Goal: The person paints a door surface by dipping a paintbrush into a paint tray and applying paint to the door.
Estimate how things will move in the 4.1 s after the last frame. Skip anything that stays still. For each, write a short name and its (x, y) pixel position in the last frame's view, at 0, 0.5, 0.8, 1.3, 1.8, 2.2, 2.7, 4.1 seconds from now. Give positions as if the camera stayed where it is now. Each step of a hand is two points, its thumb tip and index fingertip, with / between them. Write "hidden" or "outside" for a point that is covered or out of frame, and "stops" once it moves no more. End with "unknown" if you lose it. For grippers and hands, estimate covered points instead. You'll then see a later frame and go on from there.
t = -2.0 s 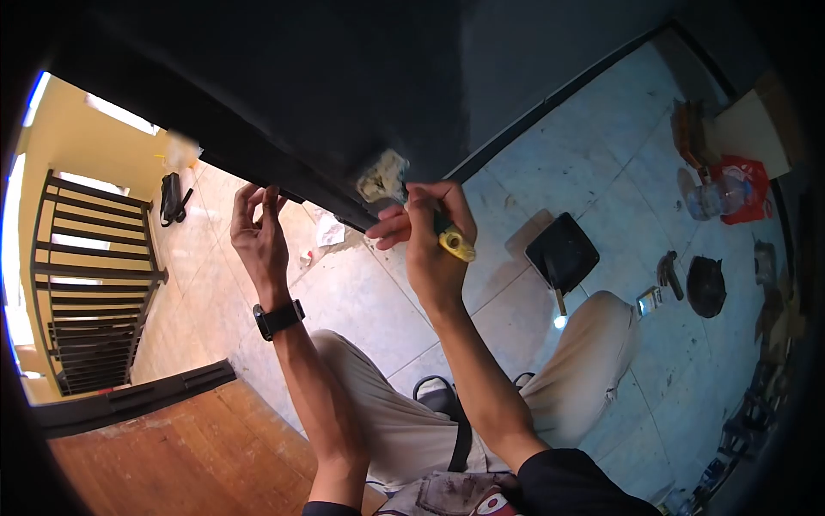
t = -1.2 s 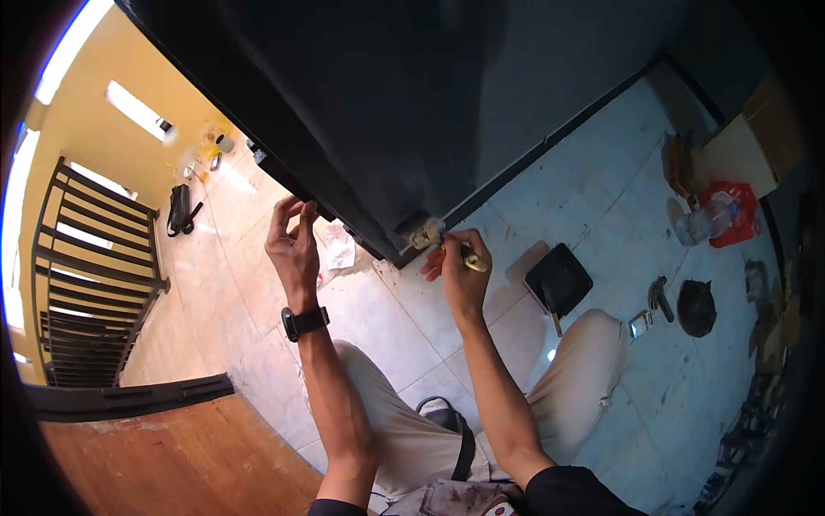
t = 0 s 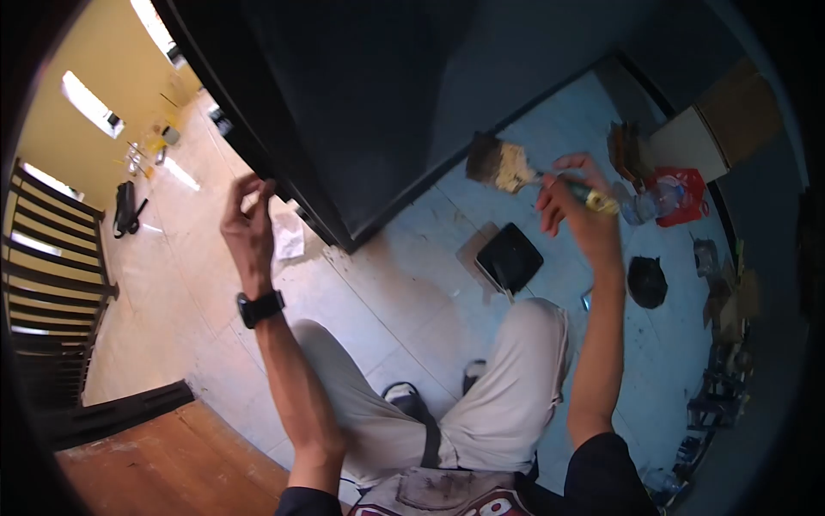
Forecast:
paintbrush with green and yellow handle: (534, 177) (538, 253) (532, 248) (545, 235) (550, 229) (558, 229) (552, 228) (403, 198)
left hand: (268, 184)/(259, 177) (237, 189)/(226, 180) (265, 184)/(247, 182) (292, 327)/(304, 317) (337, 358)/(347, 354) (341, 362)/(351, 357) (342, 361)/(351, 355) (385, 366)/(399, 333)
right hand: (550, 178)/(549, 177) (540, 250)/(542, 252) (532, 244)/(536, 247) (546, 229)/(549, 232) (552, 221)/(555, 223) (563, 212)/(565, 221) (555, 207)/(561, 221) (432, 219)/(413, 202)

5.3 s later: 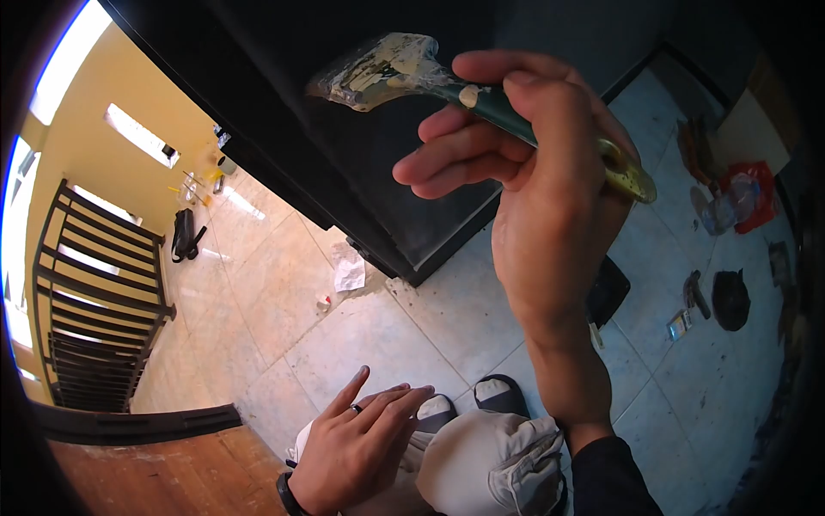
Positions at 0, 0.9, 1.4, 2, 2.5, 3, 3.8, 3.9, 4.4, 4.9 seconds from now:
paintbrush with green and yellow handle: (451, 90) (457, 227) (441, 47) (465, 262) (474, 217) (463, 258) (477, 216) (461, 231) (466, 268) (589, 226)
left hand: (411, 428)/(433, 390) (423, 426)/(437, 390) (430, 426)/(440, 390) (423, 433)/(435, 399) (429, 434)/(441, 392) stops
right hand: (529, 78)/(461, 64) (483, 223)/(464, 230) (553, 67)/(483, 51) (487, 265)/(474, 270) (499, 216)/(482, 218) (481, 268)/(471, 267) (510, 226)/(492, 225) (487, 243)/(473, 242) (476, 273)/(469, 276) (635, 239)/(615, 230)

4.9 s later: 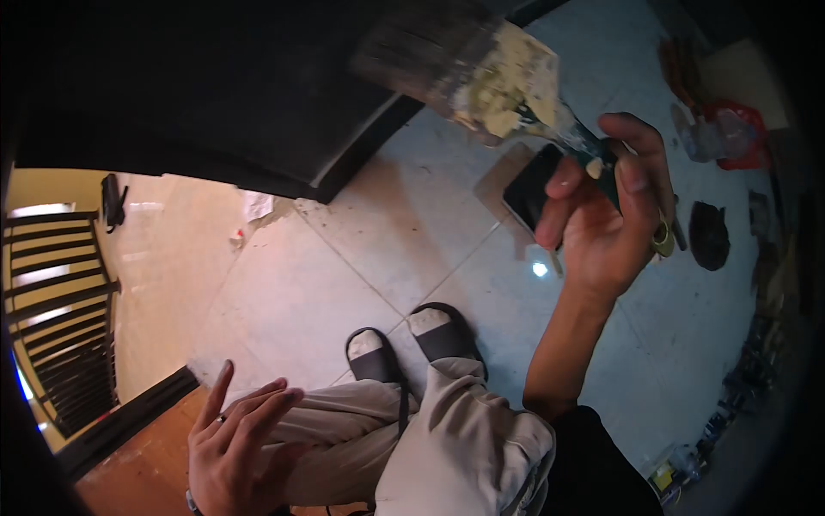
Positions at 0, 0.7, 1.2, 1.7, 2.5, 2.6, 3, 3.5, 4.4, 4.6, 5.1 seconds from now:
paintbrush with green and yellow handle: (541, 114) (587, 186) (600, 168) (609, 157) (615, 161) (615, 159) (625, 151) (505, 155) (407, 194) (397, 204) (371, 194)
left hand: (308, 444)/(289, 398) (288, 412)/(284, 368) (276, 400)/(279, 404) (277, 401)/(273, 406) (274, 410)/(273, 404) (273, 410)/(270, 405) (274, 409)/(273, 404) (304, 433)/(317, 413) (289, 449)/(298, 430) (289, 450)/(298, 431) (275, 440)/(289, 421)
right hand: (640, 154)/(597, 128) (594, 178)/(592, 179) (609, 162)/(606, 160) (620, 147)/(616, 146) (624, 132)/(627, 151) (622, 129)/(627, 150) (635, 125)/(637, 145) (555, 165)/(539, 160) (427, 236)/(414, 217) (416, 238)/(405, 226) (383, 208)/(384, 195)

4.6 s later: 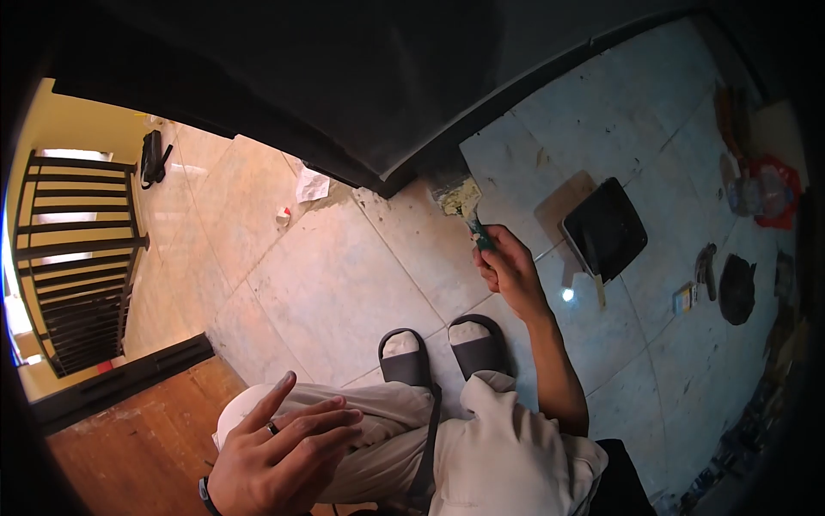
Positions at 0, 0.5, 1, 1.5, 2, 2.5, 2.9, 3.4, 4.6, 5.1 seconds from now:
paintbrush with green and yellow handle: (469, 213) (447, 198) (426, 178) (431, 186) (429, 187) (400, 140) (415, 154) (429, 176) (429, 185) hidden
left hand: (334, 451)/(355, 435) (326, 441)/(350, 424) (333, 439)/(357, 422) (332, 440)/(358, 427) (332, 448)/(356, 435) (349, 450)/(376, 439) (347, 449)/(373, 435) (352, 464)/(376, 445) (360, 477)/(380, 458) (379, 468)/(397, 446)
right hand: (483, 250)/(474, 237) (457, 215)/(458, 202) (438, 197)/(438, 178) (445, 211)/(443, 192) (439, 204)/(439, 190) (427, 178)/(423, 151) (434, 191)/(429, 161) (446, 197)/(445, 186) (449, 205)/(448, 193) unknown

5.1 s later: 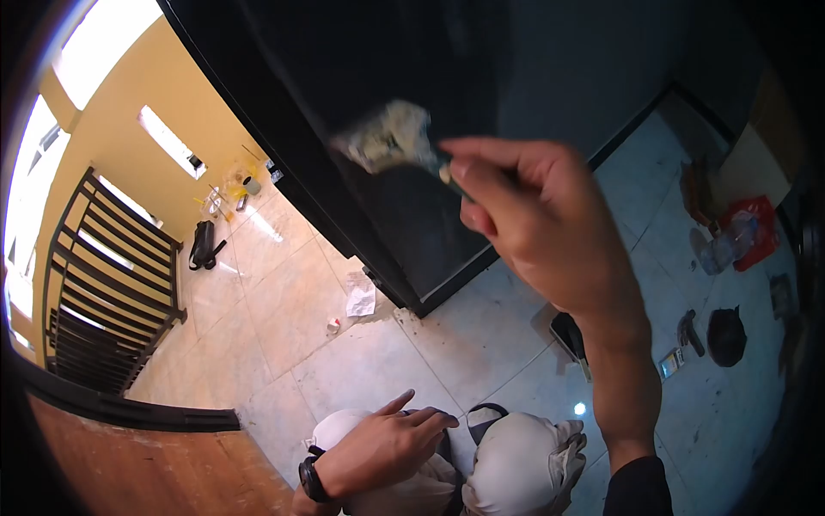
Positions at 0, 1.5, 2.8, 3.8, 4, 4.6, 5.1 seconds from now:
paintbrush with green and yellow handle: (423, 155) (612, 320) (625, 291) (628, 297) (630, 295) (623, 281) (493, 300)
left hand: (438, 438)/(449, 424) (416, 406)/(438, 396) (417, 409)/(439, 397) (417, 411)/(440, 397) (416, 410)/(441, 395) (412, 425)/(429, 410) (419, 437)/(438, 423)
right hand: (459, 170)/(444, 167) (621, 317)/(623, 315) (632, 284)/(634, 282) (633, 289)/(642, 295) (635, 286)/(644, 293) (633, 274)/(643, 284) (501, 314)/(501, 308)

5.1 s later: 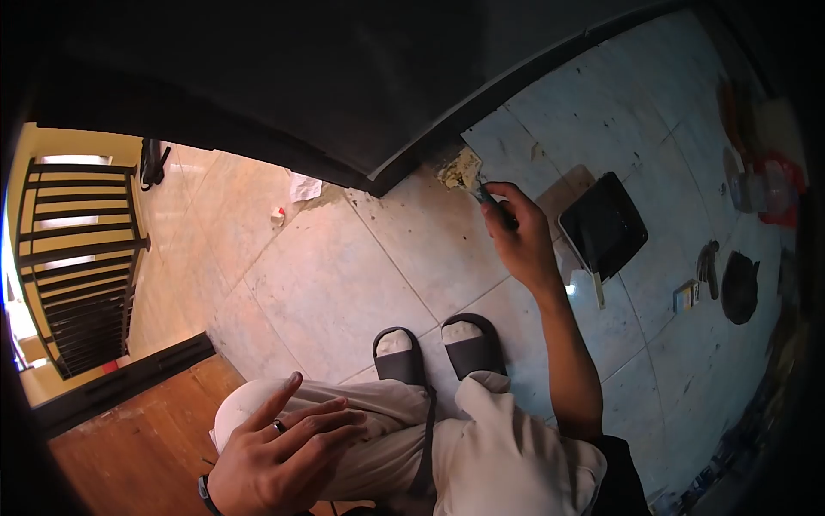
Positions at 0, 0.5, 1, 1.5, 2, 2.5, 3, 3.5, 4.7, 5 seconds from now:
paintbrush with green and yellow handle: (473, 184) (431, 209) (416, 206) (379, 178) (422, 206) (382, 160) (384, 168) (349, 134) hidden hidden
left hand: (335, 447)/(358, 436) (330, 452)/(351, 435) (318, 454)/(341, 439) (325, 456)/(343, 447) (321, 460)/(338, 451) (330, 464)/(348, 451) (326, 468)/(345, 458) (337, 470)/(354, 451) (346, 476)/(377, 458) (325, 485)/(348, 478)
right hand: (487, 208)/(486, 197) (443, 228)/(446, 218) (424, 222)/(429, 213) (397, 211)/(401, 189) (431, 225)/(433, 217) (399, 182)/(404, 169) (396, 195)/(399, 180) (381, 140)/(396, 135) unknown

